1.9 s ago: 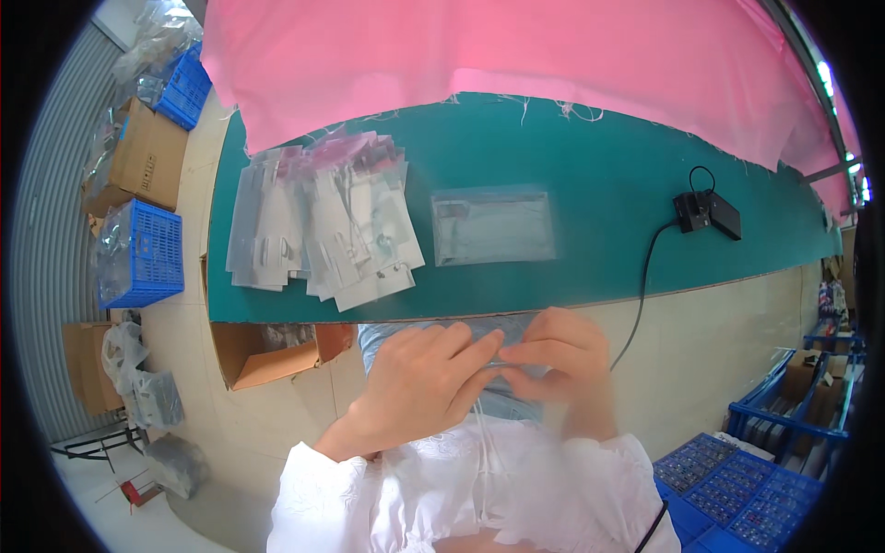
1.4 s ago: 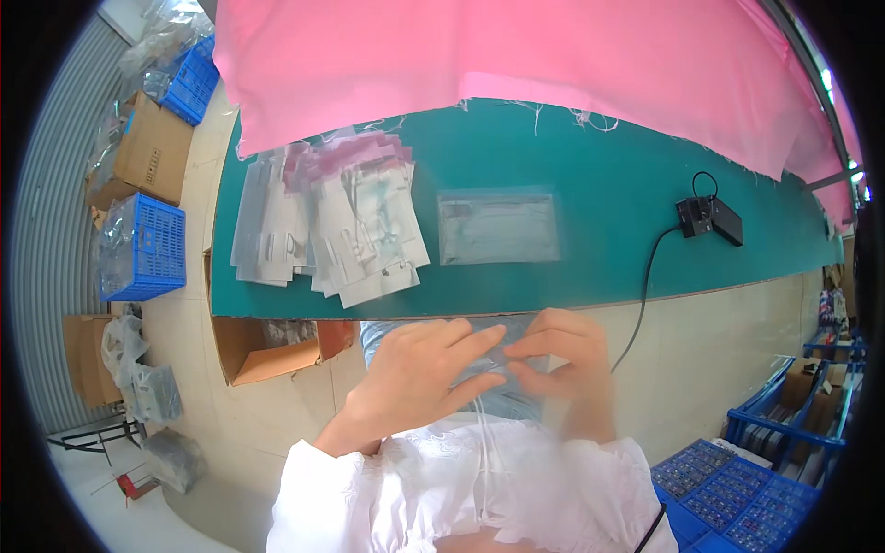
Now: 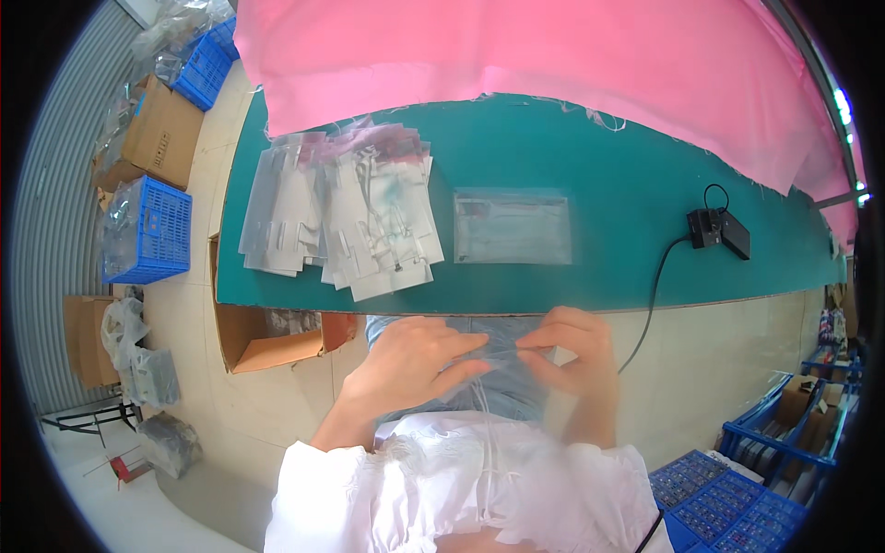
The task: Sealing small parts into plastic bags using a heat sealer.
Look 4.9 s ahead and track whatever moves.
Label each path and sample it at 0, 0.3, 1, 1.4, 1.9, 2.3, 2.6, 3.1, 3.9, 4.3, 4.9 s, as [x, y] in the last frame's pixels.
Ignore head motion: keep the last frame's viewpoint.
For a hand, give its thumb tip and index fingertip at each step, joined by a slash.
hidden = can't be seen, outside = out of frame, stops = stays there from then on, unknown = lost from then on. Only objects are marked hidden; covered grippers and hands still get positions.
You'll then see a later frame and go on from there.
clear plastic bag: [498, 354] [494, 356] [494, 352] [483, 343] [491, 327] [497, 349] [498, 346] [494, 342] [494, 346] [497, 345] [510, 344]
left hand: [482, 368]/[481, 344] [478, 372]/[479, 351] [462, 370]/[466, 351] [462, 340]/[476, 294] [497, 337]/[506, 292] [497, 354]/[512, 301] [499, 360]/[513, 300] [493, 351]/[505, 302] [494, 358]/[495, 344] stops
right hand: [524, 352]/[524, 346] [523, 354]/[523, 349] [535, 347]/[538, 341] [510, 354]/[506, 330] [507, 332]/[523, 305] [511, 344]/[512, 328] [512, 359]/[525, 341] [508, 344]/[510, 320] [514, 349]/[515, 340] [522, 343]/[526, 335] [539, 339]/[544, 332]

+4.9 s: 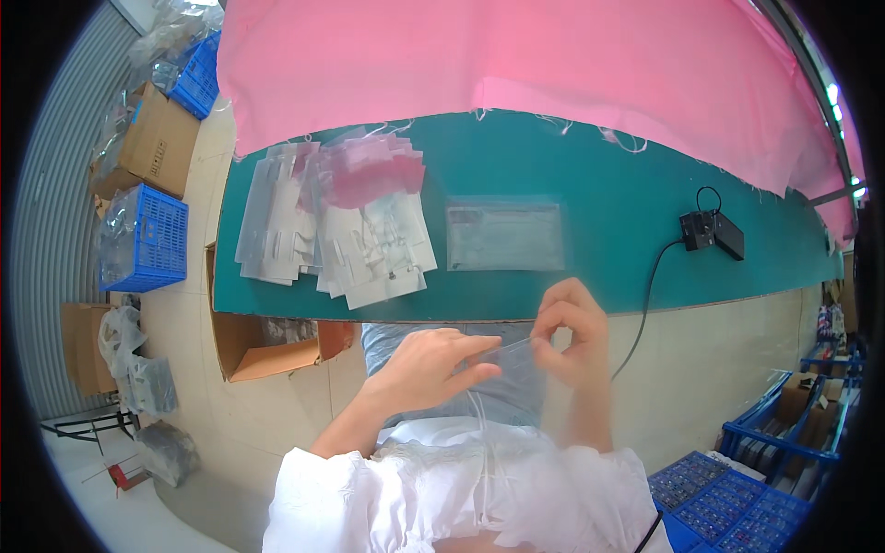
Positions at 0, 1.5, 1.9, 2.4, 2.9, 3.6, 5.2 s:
left hand: [490, 367]/[494, 353] [487, 374]/[485, 360] [481, 372]/[479, 358] [476, 368]/[478, 357] [466, 373]/[467, 363] [446, 345]/[454, 282] [497, 352]/[505, 314]
right hand: [532, 344]/[537, 337] [572, 341]/[575, 334] [572, 339]/[576, 333] [582, 337]/[587, 329] [588, 338]/[593, 331] [561, 351]/[557, 334] [519, 342]/[513, 330]

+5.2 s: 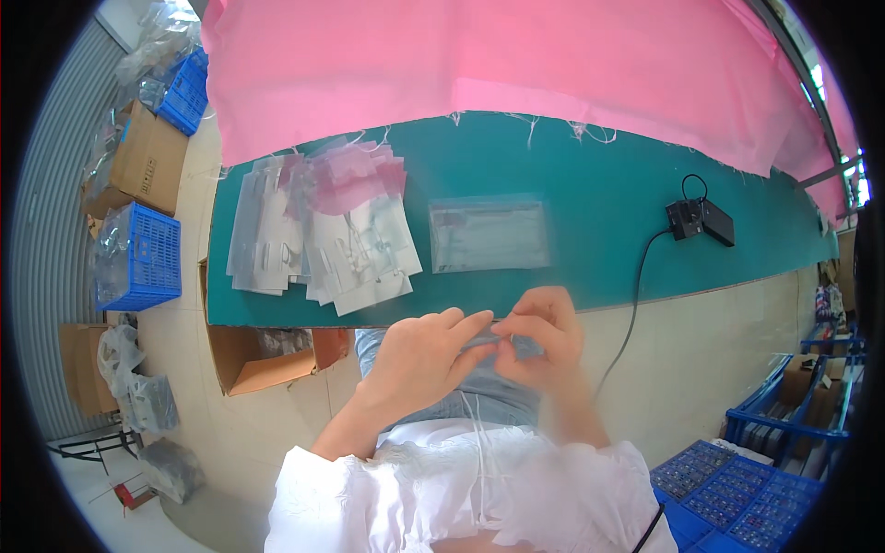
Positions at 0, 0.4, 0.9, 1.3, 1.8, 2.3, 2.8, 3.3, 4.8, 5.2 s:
left hand: [485, 351]/[490, 313] [484, 356]/[484, 336] [480, 360]/[478, 346] [475, 358]/[476, 344] [470, 357]/[470, 344] [448, 338]/[457, 299] [469, 353]/[485, 304] [481, 338]/[494, 292] [492, 369]/[499, 305] [485, 364]/[494, 313]
right hand: [505, 340]/[498, 328] [504, 342]/[498, 334] [504, 340]/[500, 335] [511, 336]/[505, 330] [526, 330]/[521, 322] [531, 323]/[527, 317] [492, 350]/[480, 326] [492, 330]/[515, 287] [505, 364]/[499, 332] [503, 360]/[497, 329]

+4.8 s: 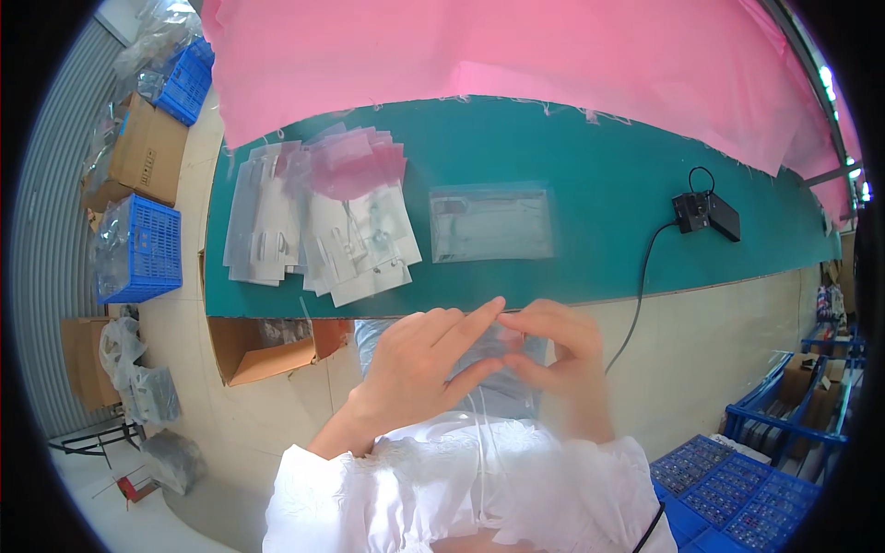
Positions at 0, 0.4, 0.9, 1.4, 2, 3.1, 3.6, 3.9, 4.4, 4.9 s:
clear plastic bag: [489, 343] [493, 340] [493, 346] [491, 340] [475, 343] [462, 332] [475, 340] [476, 342] [479, 343] [486, 337]
left hand: [494, 364]/[502, 299] [487, 358]/[497, 306] [488, 360]/[491, 333] [478, 368]/[483, 310] [462, 361]/[475, 308] [452, 349]/[420, 295] [466, 352]/[455, 313] [465, 355]/[468, 334] [463, 355]/[465, 338] [456, 355]/[456, 341]
right hand: [507, 360]/[502, 326] [505, 355]/[500, 323] [505, 354]/[503, 331] [521, 350]/[524, 325] [492, 356]/[481, 302] [461, 358]/[458, 304] [477, 361]/[470, 320] [476, 361]/[476, 327] [474, 367]/[477, 335] [479, 356]/[479, 322]

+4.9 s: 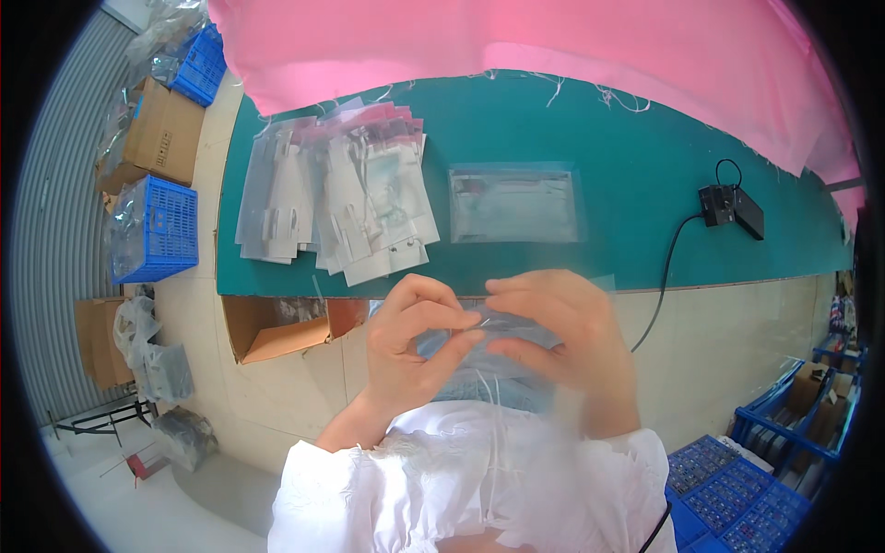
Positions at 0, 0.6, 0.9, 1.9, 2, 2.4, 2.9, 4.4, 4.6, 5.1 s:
clear plastic bag: [503, 324] [506, 325] [497, 318] [486, 322] [486, 322] [484, 327] [480, 331] [469, 340] [469, 341] [497, 340]
left hand: [471, 341]/[471, 326] [471, 338]/[470, 325] [465, 332]/[460, 320] [453, 331]/[449, 315] [452, 331]/[447, 315] [448, 326]/[440, 312] [435, 326]/[426, 313] [409, 323]/[400, 310] [410, 320]/[400, 308] [480, 349]/[501, 331]
right hand: [495, 343]/[496, 307] [499, 338]/[496, 320] [500, 338]/[495, 303] [491, 348]/[497, 314] [493, 344]/[499, 309] [500, 349]/[507, 326] [508, 353]/[520, 324] [508, 355]/[524, 337] stops

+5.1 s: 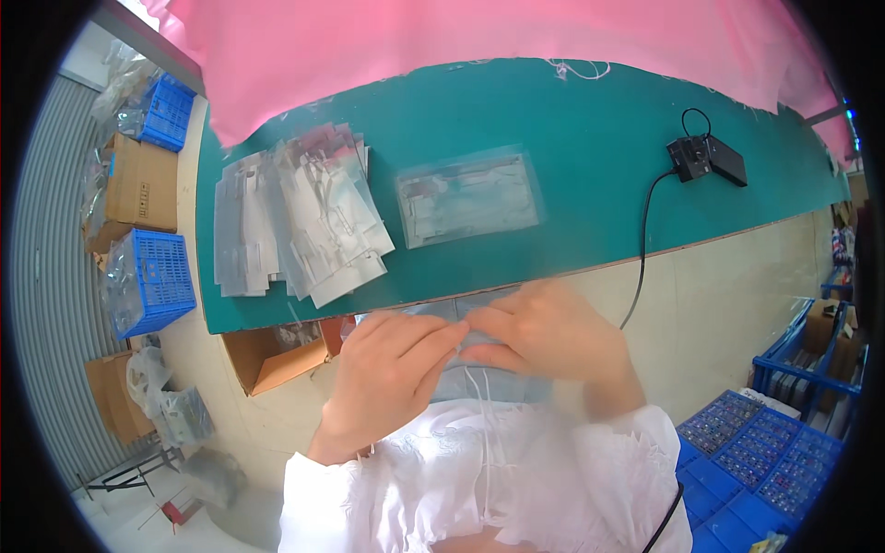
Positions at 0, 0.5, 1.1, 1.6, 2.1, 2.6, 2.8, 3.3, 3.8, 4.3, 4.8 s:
clear plastic bag: [462, 340] [469, 337] [466, 339] [460, 343] [455, 341] [458, 343] [459, 342] [459, 342] [461, 337] [465, 315] [451, 314]
left hand: [445, 351]/[461, 331] [447, 352]/[460, 328] [476, 351]/[476, 324] [473, 353]/[481, 336] [464, 346]/[473, 333] [488, 351]/[486, 333] [489, 352]/[486, 337] [485, 352]/[484, 340] [481, 350]/[480, 326] [407, 346]/[399, 305] [428, 329]/[427, 284]
right hand: [470, 356]/[492, 330] [496, 349]/[502, 320] [498, 350]/[501, 311] [498, 354]/[504, 335] [501, 349]/[503, 320] [506, 350]/[504, 330] [508, 350]/[506, 331] [505, 348]/[505, 330] [503, 337]/[495, 308] [556, 299]/[555, 270] [482, 313]/[484, 303]

